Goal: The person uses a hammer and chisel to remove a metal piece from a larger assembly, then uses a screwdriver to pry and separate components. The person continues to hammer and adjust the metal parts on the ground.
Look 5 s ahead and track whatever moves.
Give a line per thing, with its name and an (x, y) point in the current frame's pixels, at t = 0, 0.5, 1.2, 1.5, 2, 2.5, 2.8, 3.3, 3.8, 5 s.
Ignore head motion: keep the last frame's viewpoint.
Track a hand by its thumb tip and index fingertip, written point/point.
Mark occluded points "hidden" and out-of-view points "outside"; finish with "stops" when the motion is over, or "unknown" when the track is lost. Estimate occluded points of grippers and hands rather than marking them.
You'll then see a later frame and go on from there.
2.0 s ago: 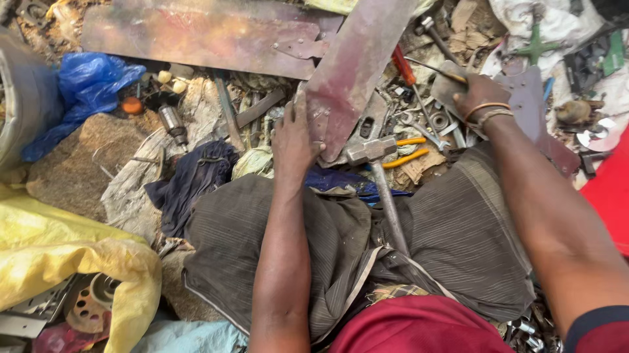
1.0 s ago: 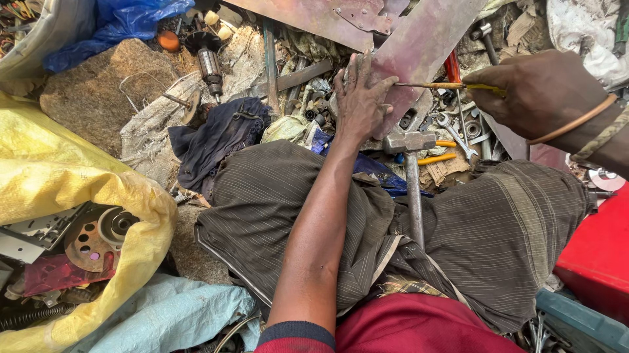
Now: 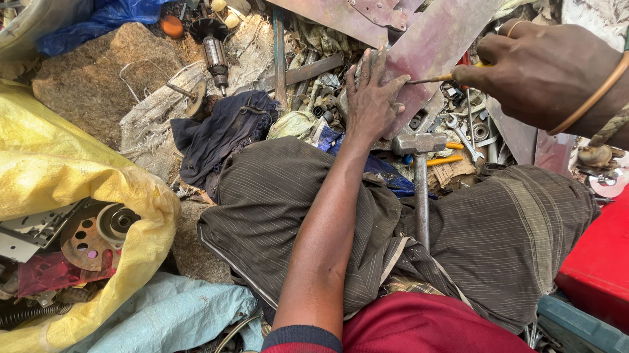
yellow-handled screwdriver: (466, 75) (436, 80) (442, 79) (458, 66) (478, 71) (475, 64) (467, 62) (458, 71) (455, 73) (511, 180)
maroon metal fan blade: (438, 41) (427, 56) (435, 38) (440, 27) (442, 32) (440, 32) (440, 33) (438, 37) (436, 40) (438, 53)
left hand: (404, 111)/(408, 82) (401, 122)/(403, 96) (422, 95)/(415, 88) (412, 100)/(405, 85) (400, 111)/(401, 86) (400, 111)/(401, 87) (400, 112)/(401, 88) (401, 113)/(401, 89) (402, 110)/(398, 84) (384, 60)/(371, 58)
right hand: (490, 91)/(462, 69) (463, 90)/(475, 62) (470, 80)/(453, 74) (426, 80)/(430, 65) (434, 79)/(442, 68) (437, 75)/(438, 65) (424, 81)/(441, 69) (419, 83)/(428, 74) (421, 83)/(430, 71) (513, 182)/(515, 168)

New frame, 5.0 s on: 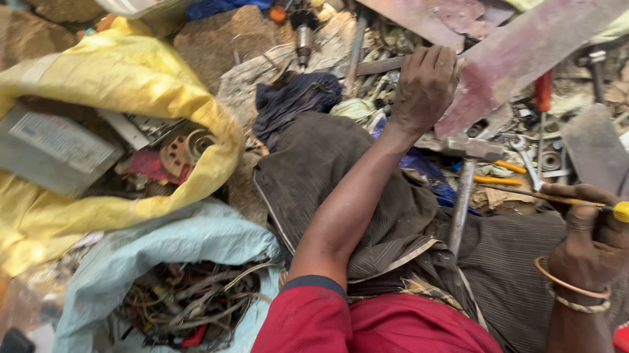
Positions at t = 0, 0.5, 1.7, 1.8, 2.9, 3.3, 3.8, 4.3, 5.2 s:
yellow-handled screwdriver: (575, 201) (560, 154) (492, 70) (490, 75) (506, 84) (513, 85) (508, 93) (508, 83) outside
maroon metal fan blade: (526, 49) (526, 49) (511, 57) (505, 61) (509, 62) (508, 61) (510, 60) (514, 58) (556, 74)
left hand: (463, 62)/(450, 59) (345, 88)/(334, 85) (444, 131)/(461, 100) (443, 133)/(460, 100) (470, 109)/(483, 106) (472, 105)/(478, 105) (475, 114)/(479, 111) (479, 113)/(477, 112) (466, 153)/(464, 141)
right hand: (575, 202)/(583, 191) (584, 153)/(593, 143) (592, 44)/(541, 76) (593, 54)/(543, 84) (521, 99)/(523, 97) (536, 100)/(558, 86) (535, 107)/(545, 105) (531, 103)/(544, 90) (526, 117)/(502, 119)

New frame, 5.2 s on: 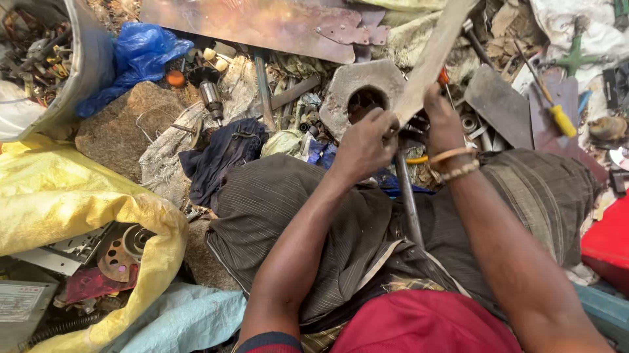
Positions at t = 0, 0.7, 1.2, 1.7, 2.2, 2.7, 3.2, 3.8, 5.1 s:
yellow-handled screwdriver: (547, 95) (547, 95) (567, 69) (523, 101) (490, 126) (458, 138) (432, 110) (408, 118) (413, 76)
maroon metal fan blade: (434, 54) (396, 61) (407, 56) (419, 51) (407, 54) (402, 63) (397, 70) (393, 29) outside
round metal cap: hidden hidden hidden (353, 117) (351, 117) (351, 117) (352, 118) (349, 108) (349, 184)
left hand: (396, 141)/(390, 131) (375, 105)/(353, 95) (346, 108)/(336, 82) (343, 104)/(340, 93) (341, 101)/(332, 106) (339, 98)/(332, 103) (337, 100)/(331, 100) (344, 98)/(335, 90) (368, 69)/(367, 53)
right hand: (432, 92)/(415, 98) (407, 78)/(402, 102) (549, 81)/(560, 59) unknown

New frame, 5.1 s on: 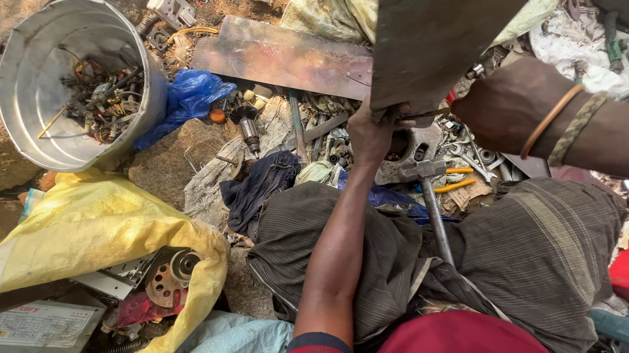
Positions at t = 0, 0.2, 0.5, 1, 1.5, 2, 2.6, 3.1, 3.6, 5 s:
yellow-handled screwdriver: (447, 111) (465, 136) (490, 171) (577, 120) stops
maroon metal fan blade: (432, 44) (430, 67) (333, 41) (334, 75) (360, 89) (354, 86) (341, 91) (366, 105) (335, 77) (326, 108)
steel hammer: (429, 193) (429, 193) (429, 193) (429, 193) (429, 193) (429, 193) (429, 193) (429, 193) (429, 193) (421, 115)
round metal cap: (386, 209) (387, 221) (387, 221) (424, 258) hidden hidden hidden hidden hidden hidden
left hand: (398, 105)/(397, 91) (394, 96)/(387, 101) (364, 91)/(358, 93) (340, 103)/(330, 99) (356, 97)/(351, 101) (347, 100)/(343, 103) (332, 103)/(329, 115) (354, 108)/(347, 109) (345, 110)/(343, 106) (347, 124)/(338, 135)
right hand: (488, 114)/(475, 105) (452, 178)/(452, 160) (513, 198)/(504, 179) (428, 273)/(410, 256) (557, 303)/(548, 265) (389, 334)/(364, 326) (357, 317)/(352, 310) outside (388, 168)/(386, 139) (434, 146)/(443, 151)

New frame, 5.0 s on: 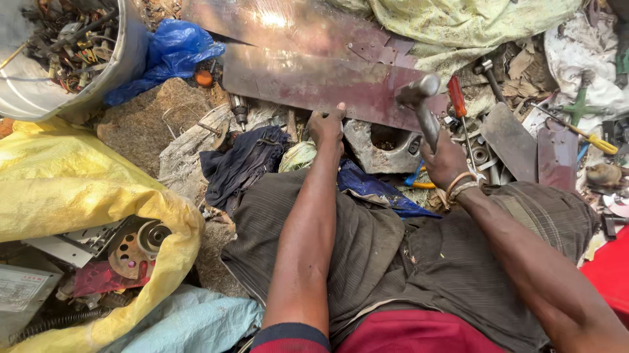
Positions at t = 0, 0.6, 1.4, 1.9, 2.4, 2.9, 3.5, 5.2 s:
maroon metal fan blade: (324, 84) (328, 85) (315, 91) (315, 92) (316, 90) (323, 79) (324, 79) (317, 43)
grey metal fan blade: (511, 141) (511, 141) (511, 141) (511, 141) (511, 141) (511, 141) (511, 141) (482, 70)
steel hammer: (423, 106) (428, 109) (515, 107) (427, 115) (438, 107) (610, 151) (570, 131) (423, 183)
left hand: (345, 105)/(333, 115) (345, 103)/(331, 110) (345, 111)/(330, 111) (342, 109)/(326, 107) (342, 112)/(325, 111) (354, 99)/(334, 110) (356, 103)/(341, 114) (396, 106)/(381, 64)
right hand: (430, 140)/(438, 146) (436, 140)/(445, 140) (489, 155)/(490, 169) (430, 154)/(439, 155) (446, 130)/(451, 131) (602, 122)/(593, 126) (560, 127)/(535, 134) unknown

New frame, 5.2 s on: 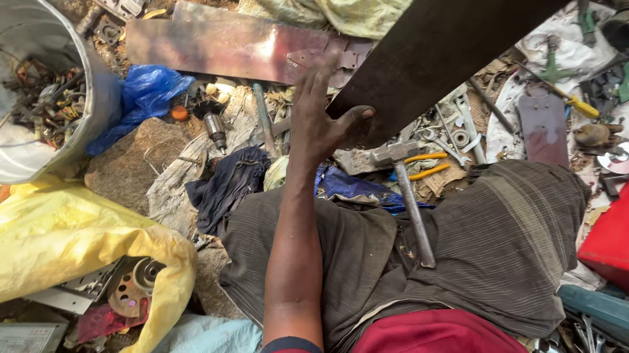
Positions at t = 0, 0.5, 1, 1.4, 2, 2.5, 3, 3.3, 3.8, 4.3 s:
grey metal fan blade: (442, 54) (279, 71) (276, 75) (297, 83) (280, 79) (280, 81) (254, 97) (256, 92) (260, 86) (270, 86)
steel hammer: (402, 176) (405, 177) (426, 119) (422, 92) (384, 97) (399, 98) (485, 152) (357, 125) (368, 110) (499, 127)
left hand: (361, 106)/(338, 69) (307, 106)/(302, 107) (318, 111)/(304, 118) (329, 116)/(316, 124) (325, 114)/(314, 124) (324, 115)/(313, 127) (303, 120)/(292, 125) (303, 116)/(291, 125) (306, 117)/(294, 123) (308, 111)/(296, 119)

